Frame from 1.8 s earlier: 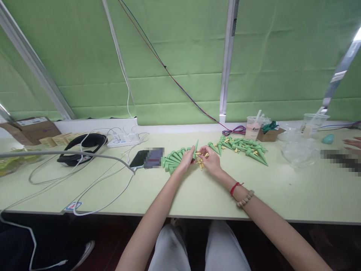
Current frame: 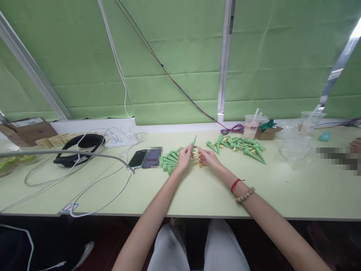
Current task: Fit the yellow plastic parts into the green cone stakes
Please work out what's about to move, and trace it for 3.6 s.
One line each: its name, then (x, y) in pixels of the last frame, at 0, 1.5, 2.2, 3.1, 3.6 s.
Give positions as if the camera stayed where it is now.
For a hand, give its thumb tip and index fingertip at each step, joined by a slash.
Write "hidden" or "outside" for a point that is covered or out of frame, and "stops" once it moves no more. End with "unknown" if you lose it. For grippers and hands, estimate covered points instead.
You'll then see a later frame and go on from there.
right hand: (197, 150)/(197, 153) (197, 154)/(195, 153) (194, 155)/(194, 156) (201, 150)/(201, 150) (204, 153)/(206, 145)

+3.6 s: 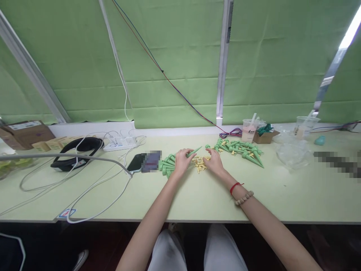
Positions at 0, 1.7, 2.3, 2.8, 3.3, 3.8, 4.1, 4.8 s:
green cone stake: (217, 148) (217, 148) (215, 144) (196, 148) (198, 154) (195, 156) (199, 160) hidden
left hand: (196, 153)/(195, 152) (196, 154)/(199, 153) (199, 157)/(201, 156) (196, 151)/(198, 152) (199, 155)/(198, 160) (200, 152)/(200, 154) (203, 151)/(202, 162) (198, 149)/(201, 162)
right hand: (204, 157)/(205, 149) (213, 154)/(213, 151) (218, 147)/(217, 145) (201, 151)/(200, 157) (204, 150)/(206, 160) (201, 154)/(204, 165) (200, 157)/(204, 166) (197, 157)/(201, 166)

